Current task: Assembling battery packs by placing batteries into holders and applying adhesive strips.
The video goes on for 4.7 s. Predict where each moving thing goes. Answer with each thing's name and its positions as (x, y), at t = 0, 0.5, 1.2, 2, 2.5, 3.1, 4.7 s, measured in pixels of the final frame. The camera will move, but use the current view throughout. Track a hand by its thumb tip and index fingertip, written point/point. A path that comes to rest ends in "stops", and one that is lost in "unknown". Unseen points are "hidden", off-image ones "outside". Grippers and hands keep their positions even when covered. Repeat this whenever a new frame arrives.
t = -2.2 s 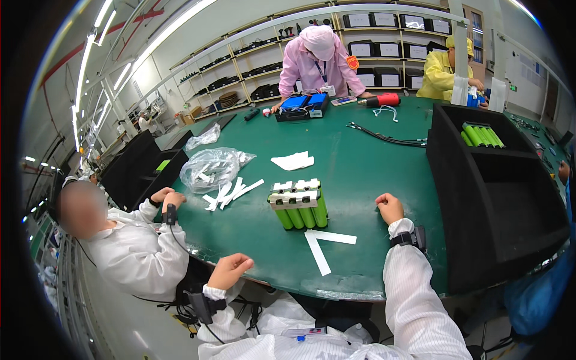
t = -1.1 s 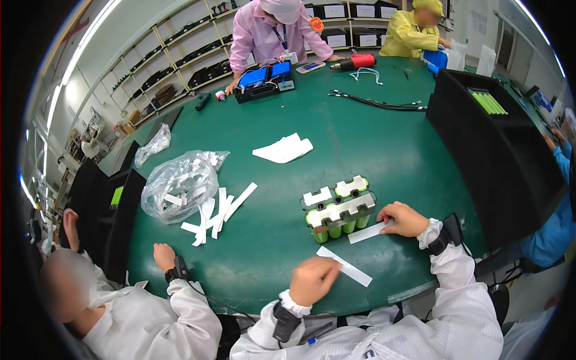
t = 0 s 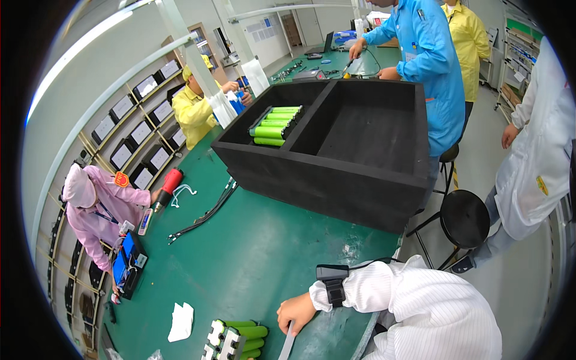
dark green adhesive strip: (288, 344) (273, 346) (272, 351) (256, 335) (257, 304) (255, 287) (285, 356)
white-backed adhesive strip: outside outside outside (295, 357) outside stops
left hand: (248, 352)/(234, 346) (246, 348)/(235, 345) outside/(238, 359) (311, 354)/(300, 351) (266, 350)/(243, 346) (256, 351)/outside outside/(267, 353)
right hand: (297, 336)/(293, 334) (282, 343)/(277, 339) (282, 348)/(278, 345) (267, 334)/(264, 332) (258, 315)/(252, 315) (255, 300)/(251, 303) (279, 357)/(276, 355)

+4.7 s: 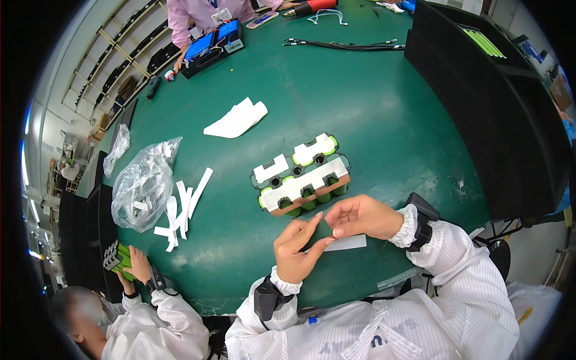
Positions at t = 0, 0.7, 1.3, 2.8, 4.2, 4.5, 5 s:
dark green adhesive strip: (320, 231) (325, 234) (322, 236) (320, 243) (356, 231) (365, 215) (379, 188)
white backing paper strip: hidden hidden hidden hidden (320, 255) (319, 254) (302, 250)
left hand: (328, 240)/(319, 215) (334, 245)/(327, 219) (334, 246)/(324, 219) (333, 253)/(321, 226) (288, 255)/(315, 252) (311, 273)/(302, 260) (286, 264)/(274, 266)
right hand: (336, 231)/(327, 225) (336, 236)/(334, 234) (335, 235)/(333, 235) (328, 239)/(327, 240) (392, 196)/(391, 191) (395, 179)/(394, 176) (412, 161)/(410, 164)

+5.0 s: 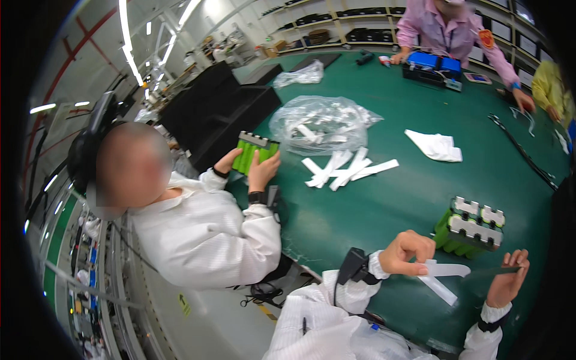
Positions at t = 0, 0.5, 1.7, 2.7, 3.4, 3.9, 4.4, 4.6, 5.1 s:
green battery pack with metal tabs: (469, 229) (469, 229) (469, 229) (469, 229) (467, 226) (461, 224) (456, 221) (454, 222) (449, 216)
dark green adhesive strip: (493, 271) (511, 275) hidden (528, 225) (529, 211) (526, 211) (533, 211) (533, 211) (517, 214)
white backing paper strip: (447, 269) (445, 264) (401, 186) (385, 181) stops
left hand: (425, 271)/(412, 267) (417, 263)/(405, 259) (394, 195)/(404, 197) (381, 189)/(389, 185) (424, 230)/(420, 198) (431, 239)/(430, 223) (422, 234)/(430, 218) (420, 233)/(428, 216) (425, 236)/(427, 226)
right hand: (520, 268)/(517, 270) (528, 261)/(524, 264) (524, 256)/(519, 256) (530, 251)/(525, 252) (531, 251)/(526, 251) (530, 249)/(525, 247) (533, 250)/(528, 247) (533, 249)/(528, 246) (530, 245)/(527, 243)

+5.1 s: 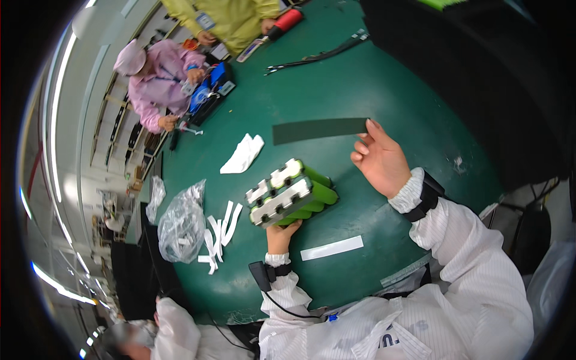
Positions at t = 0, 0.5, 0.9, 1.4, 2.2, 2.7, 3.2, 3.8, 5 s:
dark green adhesive strip: (320, 130) (311, 194) (300, 212) (297, 215) (298, 224) (303, 220) (305, 215) (301, 211) (299, 209)
left hand: (299, 221)/(293, 213) (248, 238)/(250, 230) (276, 241)/(271, 239) (273, 240)/(266, 235) (272, 244)/(264, 242) (277, 243)/(270, 243) (285, 238)/(278, 238) (277, 232)/(269, 230) (272, 230)/(265, 228)
right hand: (372, 123)/(369, 125) (352, 168)/(353, 165) (344, 183)/(345, 180) (343, 194)/(343, 191) (340, 202)/(342, 199) (342, 200)/(344, 196) (339, 195)/(339, 192) (335, 194)/(335, 190) (336, 187)/(334, 184)

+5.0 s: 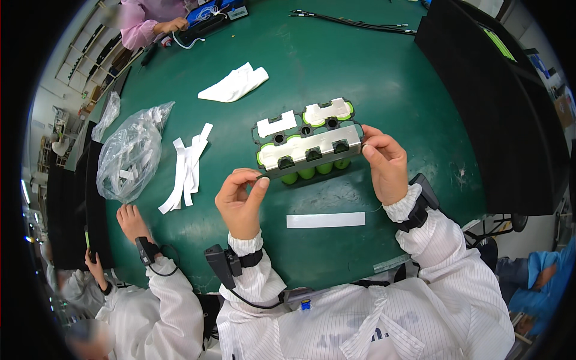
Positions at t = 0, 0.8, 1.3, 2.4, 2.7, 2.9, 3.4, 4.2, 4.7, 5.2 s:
dark green adhesive strip: (312, 162) (312, 161) (327, 154) (327, 151) (320, 156) (318, 157) (307, 162) stops
left hand: (265, 181)/(255, 176) (266, 178)/(258, 174) (277, 170)/(272, 167) (277, 168)/(272, 166) (272, 173)/(268, 171) (266, 171)/(262, 170) (252, 176)/(248, 174) stops
right hand: (366, 150)/(363, 146) (367, 146)/(365, 144) (380, 142)/(377, 139) (385, 135)/(382, 134) (377, 143)/(374, 139) (370, 143)/(368, 139) (359, 148)/(355, 146) stops

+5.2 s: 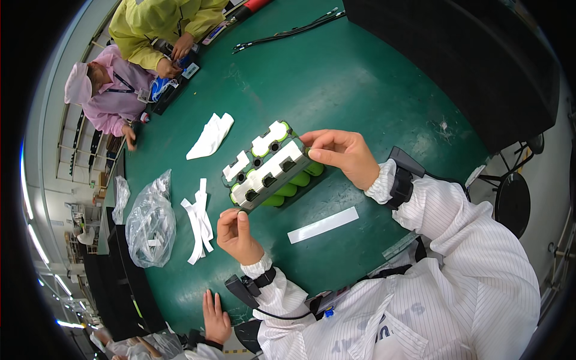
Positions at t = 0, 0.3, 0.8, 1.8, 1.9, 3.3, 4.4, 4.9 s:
dark green adhesive strip: (276, 184) (278, 183) (281, 182) (294, 167) (294, 166) (283, 180) (264, 188) (263, 187)
left hand: (243, 211)/(239, 213) (244, 211)/(241, 212) (245, 209)/(242, 210) (258, 198)/(254, 198) (258, 198)/(254, 198) (245, 206)/(244, 205) (222, 217)/(221, 214) (223, 216)/(222, 213)
right hand: (316, 153)/(312, 152) (316, 152)/(314, 152) (319, 152)/(316, 151) (340, 128)/(335, 126) (341, 127)/(336, 126) (319, 148)/(316, 147) (304, 158)/(302, 155) (304, 155)/(302, 153)

